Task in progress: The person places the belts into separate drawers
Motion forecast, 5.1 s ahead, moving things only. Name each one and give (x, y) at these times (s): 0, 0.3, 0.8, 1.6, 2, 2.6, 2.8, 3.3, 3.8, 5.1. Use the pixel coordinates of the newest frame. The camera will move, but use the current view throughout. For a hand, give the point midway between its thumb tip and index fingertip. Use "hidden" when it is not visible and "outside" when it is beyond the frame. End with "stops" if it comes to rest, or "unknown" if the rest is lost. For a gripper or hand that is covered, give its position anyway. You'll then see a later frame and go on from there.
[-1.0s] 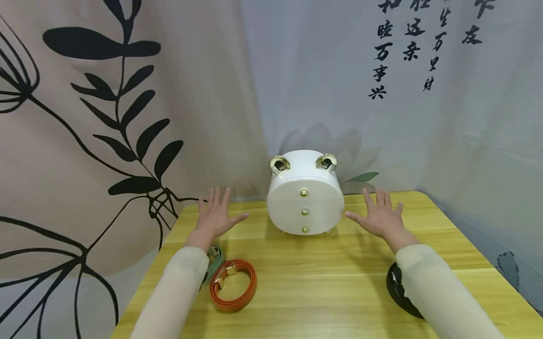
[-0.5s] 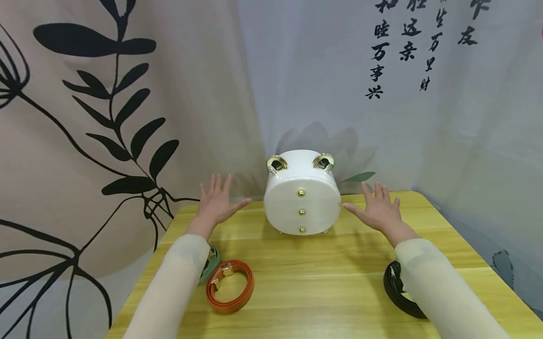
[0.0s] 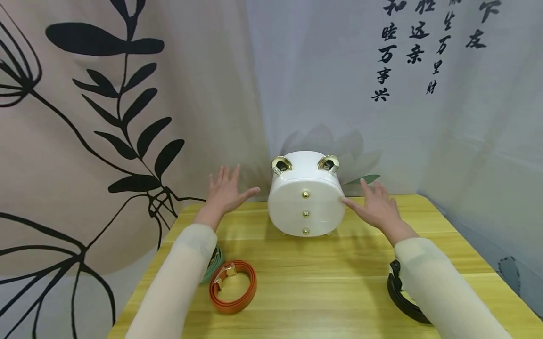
left hand: (243, 176) (247, 169) (252, 162) (263, 157) (269, 157) (275, 161) (276, 161) (276, 162) stops
right hand: (348, 188) (344, 184) (336, 178) (322, 175) (314, 184) (304, 195) stops

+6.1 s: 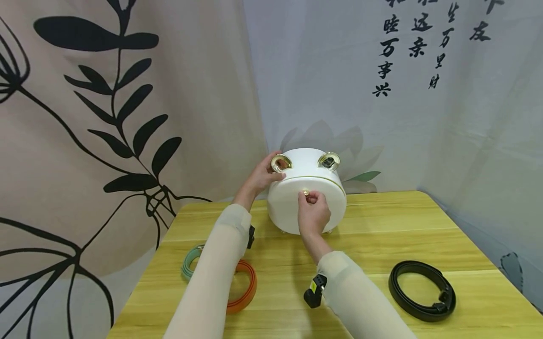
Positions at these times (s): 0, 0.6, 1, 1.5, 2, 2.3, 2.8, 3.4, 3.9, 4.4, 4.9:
white top drawer with gold knob: (307, 188) (307, 190) (307, 191) (308, 193) (307, 196) (307, 197) (307, 200) stops
right hand: (299, 193) (299, 196) (300, 200) (301, 204) (301, 207) (301, 209) (300, 213) (302, 216) (302, 219) stops

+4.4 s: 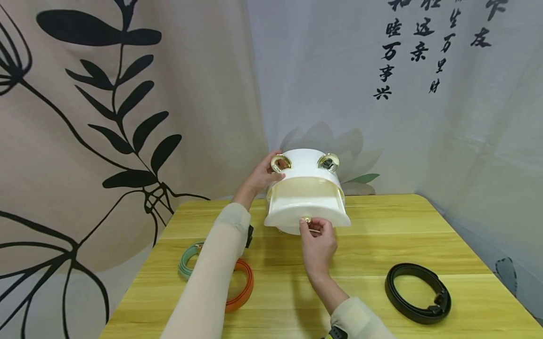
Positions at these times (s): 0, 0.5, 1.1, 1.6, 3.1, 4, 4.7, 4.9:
coiled black belt: (418, 293) (418, 293) (418, 293) (418, 293) (418, 293) (415, 295) (408, 288) (402, 283)
right hand: (301, 220) (305, 220) (323, 217) (360, 209) (391, 246) (400, 266) (397, 262) (394, 258)

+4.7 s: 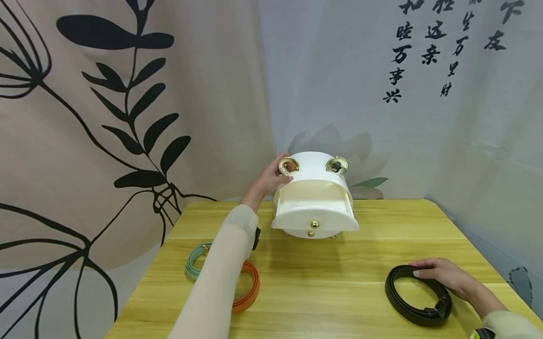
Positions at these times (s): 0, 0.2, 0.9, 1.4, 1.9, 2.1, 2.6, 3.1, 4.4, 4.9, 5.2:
coiled black belt: (418, 295) (412, 289) (396, 261) (388, 241) (390, 227) (393, 221) (396, 208) (392, 196) (353, 191) (334, 194) (327, 196)
right hand: (406, 267) (403, 263) (399, 243) (399, 231) (404, 220) (408, 216) (411, 201) (408, 188) (368, 179) (348, 182) (340, 183)

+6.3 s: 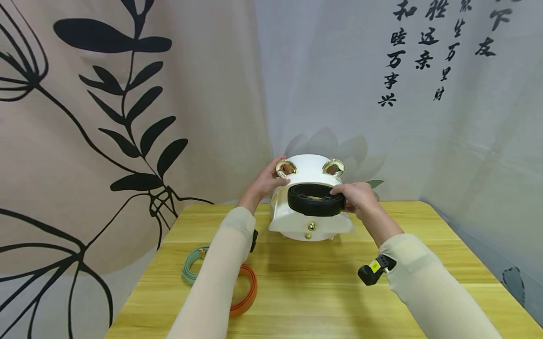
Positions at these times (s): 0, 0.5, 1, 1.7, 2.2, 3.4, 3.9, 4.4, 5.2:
right hand: (329, 192) (332, 192) (337, 192) (332, 193) (333, 191) (334, 183) (330, 182) (326, 181) (313, 201)

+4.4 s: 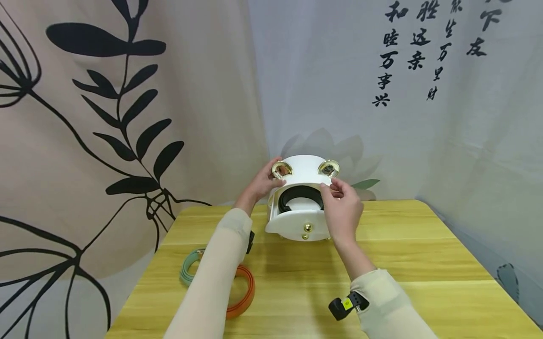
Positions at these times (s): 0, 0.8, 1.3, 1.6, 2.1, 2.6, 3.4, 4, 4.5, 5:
white top drawer with gold knob: (306, 210) (306, 210) (306, 210) (307, 211) (308, 210) (307, 204) (306, 197) stops
right hand: (321, 182) (307, 202) (301, 220) (301, 226) (302, 226) (301, 218) (300, 207) (299, 201) stops

